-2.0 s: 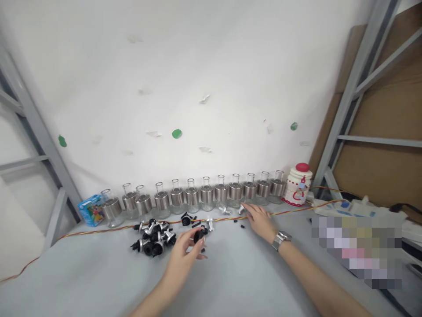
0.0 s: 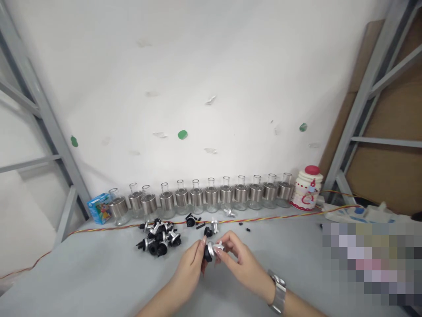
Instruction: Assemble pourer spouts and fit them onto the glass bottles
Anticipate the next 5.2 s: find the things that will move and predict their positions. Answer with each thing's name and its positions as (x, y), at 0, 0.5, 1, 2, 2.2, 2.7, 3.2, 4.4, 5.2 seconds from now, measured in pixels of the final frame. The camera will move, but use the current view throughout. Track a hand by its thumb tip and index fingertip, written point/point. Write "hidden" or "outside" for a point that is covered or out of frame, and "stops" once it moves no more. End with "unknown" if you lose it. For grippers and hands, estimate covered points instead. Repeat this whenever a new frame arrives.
black rubber pourer stopper: (208, 253) (207, 259) (207, 265) (203, 262) (205, 260) (206, 259) (206, 259) (200, 244) (212, 260)
silver metal pourer spout: (214, 250) (212, 260) (210, 265) (208, 261) (210, 258) (207, 267) (211, 257) (203, 240) (218, 255)
small black spout tip: (248, 230) (248, 230) (248, 230) (248, 230) (248, 230) (248, 230) (248, 230) (248, 229) (223, 243)
right hand: (218, 248)/(220, 249) (218, 262)/(218, 265) (219, 271)/(214, 281) (215, 261)/(211, 257) (217, 259)/(214, 260) (212, 260)/(216, 275) (211, 242)/(217, 269) (248, 226)/(246, 228) (220, 242)/(225, 239)

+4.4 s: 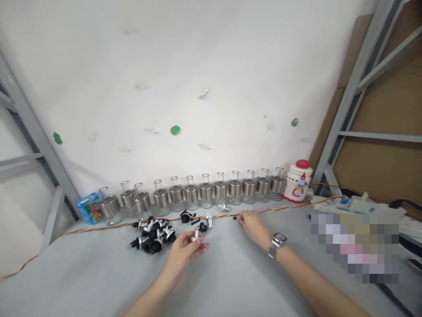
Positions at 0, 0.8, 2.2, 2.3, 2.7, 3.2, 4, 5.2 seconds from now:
black rubber pourer stopper: (194, 240) (206, 255) (174, 240) (175, 240) (180, 243) (186, 245) (192, 245) hidden
silver metal pourer spout: (197, 235) (211, 249) (176, 236) (175, 230) (174, 227) (189, 238) (195, 242) (202, 246)
small black spout tip: (241, 223) (216, 238) hidden hidden hidden hidden hidden hidden
black plastic pourer lever: (195, 221) (195, 221) (195, 221) (195, 221) (203, 223) (214, 226) (213, 228) (205, 241)
left hand: (204, 236)/(201, 234) (221, 257)/(218, 254) (178, 220)/(179, 230) (182, 222)/(180, 228) (183, 226)/(181, 225) (190, 225)/(195, 229) (195, 230)/(197, 231) (199, 236)/(206, 233)
right hand: (241, 220)/(240, 222) (214, 237)/(219, 233) (204, 214)/(198, 219) (198, 217)/(195, 220) (194, 223)/(191, 221) (213, 229)/(210, 225) (218, 230)/(220, 226) (207, 241)/(216, 238)

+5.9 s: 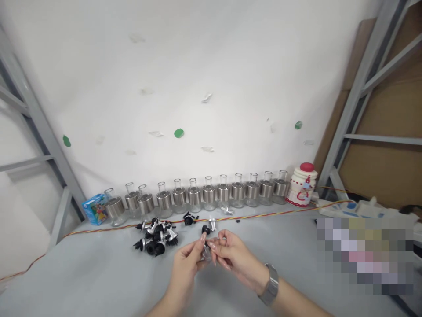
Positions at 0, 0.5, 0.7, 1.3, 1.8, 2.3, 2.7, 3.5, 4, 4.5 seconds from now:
black rubber pourer stopper: (206, 230) (206, 230) (206, 230) (206, 230) (206, 230) (206, 230) (206, 230) (206, 230) (204, 232) (196, 234)
silver metal pourer spout: (227, 210) (227, 210) (227, 210) (227, 210) (227, 210) (227, 210) (227, 210) (227, 210) (223, 228) (217, 234)
left hand: (207, 239)/(215, 241) (208, 239)/(213, 240) (206, 240)/(213, 240) (208, 241)/(215, 242) (205, 239)/(213, 239) (196, 231)/(198, 225) (183, 234)/(187, 227) (195, 242)/(199, 234) (201, 240)/(207, 229) (198, 230)/(198, 226)
right hand: (210, 243)/(221, 241) (212, 237)/(222, 237) (213, 238)/(222, 236) (213, 241)/(222, 242) (216, 237)/(224, 240) (220, 226)/(224, 230) (224, 224)/(229, 223) (228, 212)/(224, 209) (224, 221)/(222, 223) (216, 239)/(216, 231)

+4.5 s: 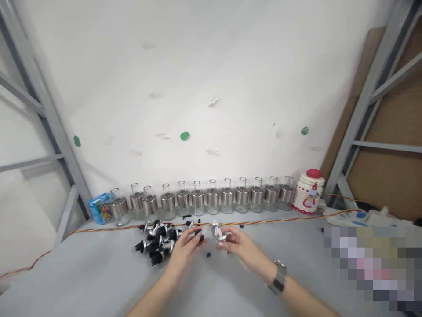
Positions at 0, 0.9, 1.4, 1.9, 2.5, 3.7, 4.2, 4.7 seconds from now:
black rubber pourer stopper: (200, 237) (205, 256) (203, 256) (203, 263) (206, 253) (206, 260) (198, 257) (201, 257)
silver metal pourer spout: (221, 238) (212, 256) (209, 255) (208, 264) (210, 252) (210, 259) (205, 255) (207, 266)
left hand: (202, 233)/(201, 229) (204, 243)/(205, 253) (202, 237)/(206, 256) (201, 245)/(207, 254) (205, 241)/(208, 258) (206, 248)/(206, 260) (203, 234)/(200, 263) unknown
right hand: (220, 243)/(220, 235) (217, 260)/(212, 260) (218, 257)/(214, 263) (221, 272)/(208, 274) (217, 253)/(213, 262) (209, 252)/(216, 273) (211, 262)/(209, 253) (217, 271)/(208, 271)

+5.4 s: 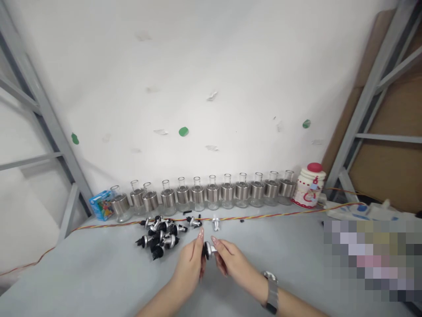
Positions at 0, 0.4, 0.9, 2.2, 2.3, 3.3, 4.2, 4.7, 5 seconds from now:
black rubber pourer stopper: (206, 251) (210, 257) (208, 252) (192, 235) (197, 240) (207, 256) (202, 257) (187, 236) (192, 242)
silver metal pourer spout: (210, 249) (214, 255) (212, 249) (195, 227) (200, 233) (212, 250) (207, 258) (191, 233) (197, 239)
small black spout tip: hidden hidden hidden (218, 232) (223, 225) (217, 242) hidden hidden hidden
black plastic pourer lever: (199, 216) (199, 216) (199, 216) (199, 216) (199, 216) (199, 216) (200, 214) (215, 241) (212, 239)
left hand: (203, 234)/(206, 263) (208, 248)/(212, 251) (204, 238)/(211, 261) (194, 220)/(198, 227) (200, 226)/(204, 235) (220, 256)/(214, 254) (220, 252)/(208, 261) (204, 229)/(198, 234) (210, 234)/(204, 236)
right hand: (213, 236)/(218, 257) (216, 238)/(215, 262) (215, 236)/(217, 257) (217, 229)/(222, 237) (221, 223)/(224, 236) (214, 234)/(221, 249) (200, 216)/(199, 213) (223, 239)/(223, 246) (219, 243)/(215, 244)

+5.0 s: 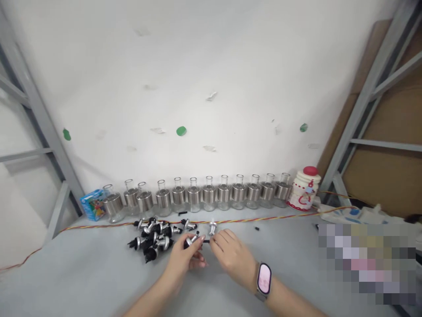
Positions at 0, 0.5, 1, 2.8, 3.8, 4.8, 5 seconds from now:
black rubber pourer stopper: (187, 245) (190, 249) (189, 239) hidden (206, 266) stops
silver metal pourer spout: (192, 241) (196, 248) (193, 238) (207, 259) stops
black plastic pourer lever: (207, 241) (213, 248) (215, 236) (209, 252) (209, 254) hidden hidden
left hand: (205, 237)/(199, 238) (210, 247)/(202, 247) (201, 234)/(203, 235) unknown
right hand: (213, 246)/(210, 247) (212, 242)/(213, 252) (218, 237)/(224, 246) (211, 248)/(214, 260) (213, 249)/(214, 261) stops

